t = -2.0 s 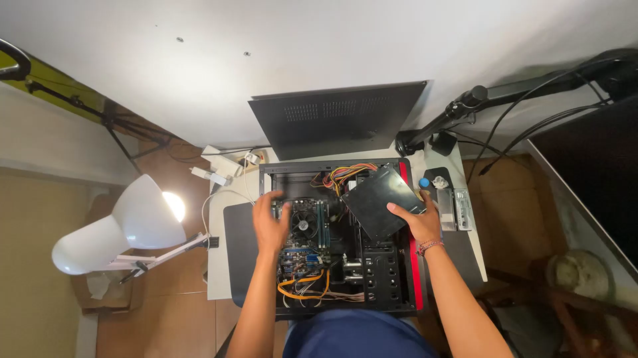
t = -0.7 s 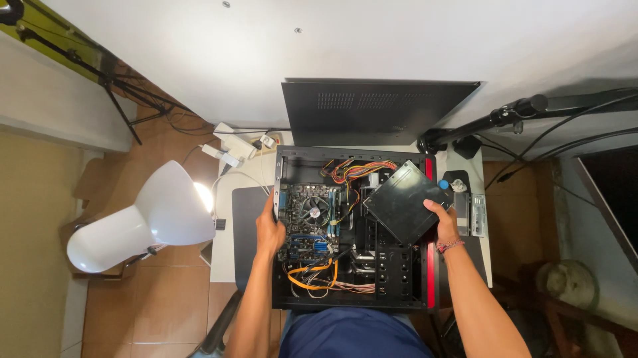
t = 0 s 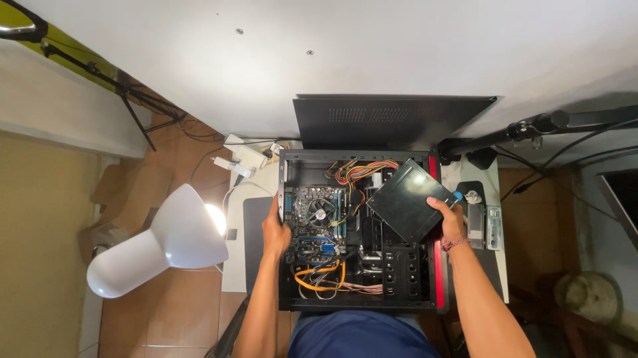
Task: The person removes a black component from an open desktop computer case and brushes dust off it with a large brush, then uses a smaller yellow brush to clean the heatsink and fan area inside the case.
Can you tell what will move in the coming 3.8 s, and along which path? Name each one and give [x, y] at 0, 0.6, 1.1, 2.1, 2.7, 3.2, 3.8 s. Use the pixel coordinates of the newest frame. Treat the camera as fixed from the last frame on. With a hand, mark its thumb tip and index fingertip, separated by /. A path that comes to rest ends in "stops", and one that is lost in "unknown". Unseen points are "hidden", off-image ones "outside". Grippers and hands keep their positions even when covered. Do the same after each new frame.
black power supply unit: [411, 201] [411, 202] [408, 203] [438, 233] [394, 243] [406, 257] [435, 244]
left hand: [280, 225]/[276, 191] [336, 222]/[324, 195] [399, 213]/[366, 192] [405, 253]/[386, 225] [361, 232]/[384, 227] [371, 240]/[403, 253] [413, 261]/[395, 220]
right hand: [433, 201]/[428, 195] [432, 201]/[445, 184] [447, 200]/[452, 190] [475, 228]/[480, 219] [419, 238]/[443, 244] [428, 268]/[454, 246] [458, 256]/[481, 233]

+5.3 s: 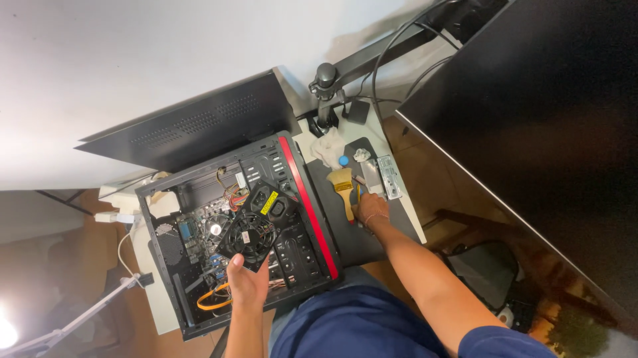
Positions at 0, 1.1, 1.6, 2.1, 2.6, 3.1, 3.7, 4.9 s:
black power supply unit: [257, 225] [260, 245] [260, 250] [264, 256] [248, 268] [229, 275] [238, 264] [264, 259]
large wooden brush with red tip: [344, 190] [344, 190] [344, 190] [344, 190] [344, 190] [344, 190] [344, 190] [299, 238]
small yellow brush: [358, 194] [359, 197] [359, 196] [351, 200] [339, 190] [360, 194] hidden hidden
left hand: [239, 257]/[246, 229] [241, 278]/[243, 254] [241, 285]/[239, 257] [242, 293]/[233, 265] [235, 310]/[207, 267] [201, 315]/[200, 263] [211, 303]/[216, 263] [259, 285]/[222, 257]
right hand: [355, 206]/[365, 203] [352, 214]/[353, 211] [356, 218]/[355, 212] [348, 212]/[344, 205] [320, 207]/[323, 211] [349, 215]/[346, 216] [337, 212]/[351, 203] [293, 257]/[293, 244]

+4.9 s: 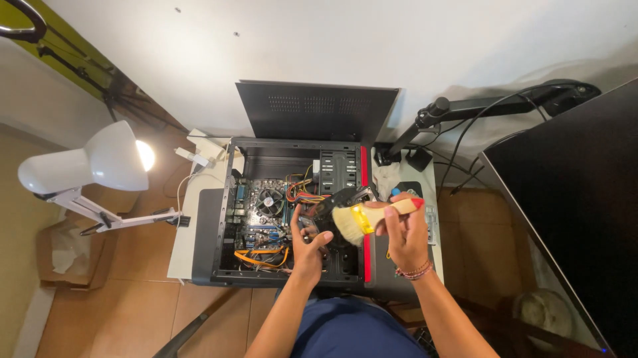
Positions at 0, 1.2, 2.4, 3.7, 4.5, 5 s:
black power supply unit: [337, 221] [309, 235] [327, 232] [315, 225] stops
large wooden brush with red tip: [373, 216] [359, 203] [353, 206] [329, 216] [319, 194] [389, 204]
left hand: [329, 238]/[298, 207] [305, 268]/[281, 197] [324, 267]/[305, 195] [322, 253]/[294, 197] [321, 266]/[288, 198] [309, 225]/[304, 201]
right hand: [393, 211]/[397, 202] [369, 191]/[372, 190] [369, 188]/[371, 187] [330, 193]/[326, 188] [318, 167]/[319, 165] [387, 181]/[385, 184]

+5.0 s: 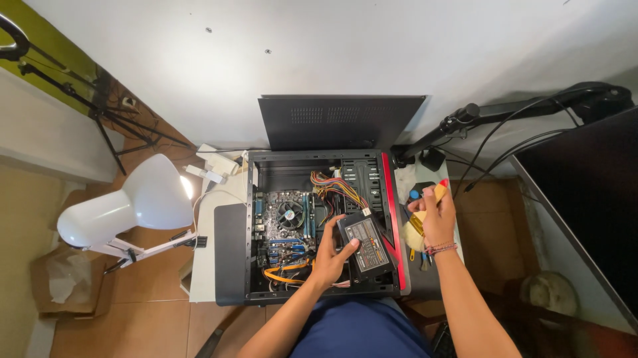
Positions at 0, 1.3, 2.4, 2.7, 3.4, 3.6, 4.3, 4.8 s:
black power supply unit: [363, 245] [368, 244] [368, 250] [365, 249] [369, 246] [365, 245] [352, 234] [365, 216]
large wooden brush with red tip: [425, 211] [424, 196] [412, 235] [422, 237] [415, 215] [416, 226] [433, 241] [416, 231]
left hand: [355, 241]/[344, 216] [372, 251]/[333, 218] [364, 254]/[339, 222] [360, 253]/[338, 222] [358, 251]/[339, 222] [356, 250]/[338, 222] [324, 242]/[328, 217] [336, 228]/[337, 177]
right hand: [428, 189]/[424, 192] [434, 190]/[422, 189] [425, 225]/[431, 223] [433, 231]/[440, 231] [426, 207]/[430, 208] [427, 218]/[429, 216] [443, 210]/[429, 207] [399, 226]/[395, 190]

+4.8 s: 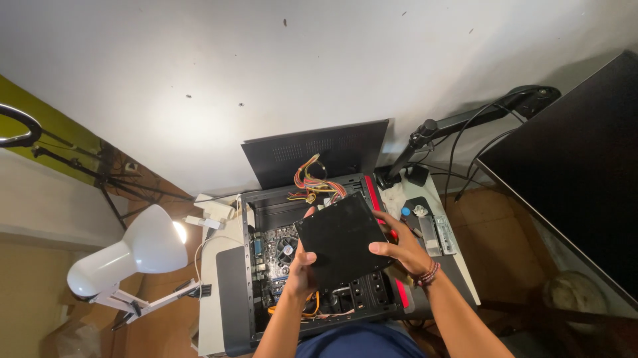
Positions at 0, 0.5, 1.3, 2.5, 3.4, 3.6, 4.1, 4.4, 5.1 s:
black power supply unit: [342, 242] [360, 229] [345, 251] [358, 262] stops
large wooden brush with red tip: [393, 249] [421, 254] [406, 240] [375, 234] [383, 246] [375, 249] [376, 246] [373, 244] [381, 251]
left hand: [312, 256]/[313, 210] [331, 231]/[318, 219] [332, 261]/[318, 235] [345, 272]/[326, 244] [344, 271]/[330, 249] [345, 270]/[332, 250] [346, 264]/[328, 251] [342, 261]/[329, 250] [343, 259]/[332, 250]
right hand: [374, 246]/[369, 214] [369, 245]/[392, 202] [400, 226]/[389, 211] [383, 228]/[382, 226] [393, 237]/[392, 233] [387, 240]/[383, 238] [389, 238]/[383, 239] [386, 235]/[378, 236] [386, 239]/[384, 237]

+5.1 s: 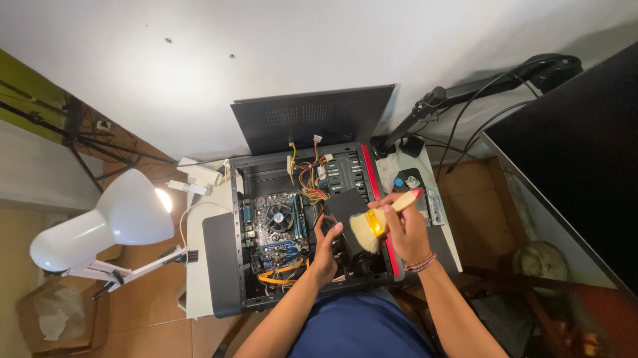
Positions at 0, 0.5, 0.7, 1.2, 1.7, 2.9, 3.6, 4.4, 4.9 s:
black power supply unit: [351, 225] [352, 224] [351, 222] [353, 222] [354, 224] [341, 226] [340, 229] [337, 222] [330, 217]
large wooden brush with red tip: [381, 219] [401, 210] [394, 220] [389, 204] [384, 183] [394, 253] [397, 202] [404, 184] [388, 210]
left hand: [338, 226]/[326, 216] [342, 225]/[328, 213] [340, 224]/[327, 214] [342, 222]/[329, 212] [341, 226]/[326, 214] [325, 227]/[335, 210] [330, 241]/[324, 226] [326, 236]/[322, 221] [325, 232]/[315, 221]
right hand: [387, 207]/[385, 204] [410, 203]/[406, 199] [403, 210]/[398, 208] [398, 195]/[394, 194] [391, 177]/[390, 176] [364, 209]/[357, 206] [395, 189]/[381, 191] [401, 182]/[398, 178] [395, 205]/[387, 203]

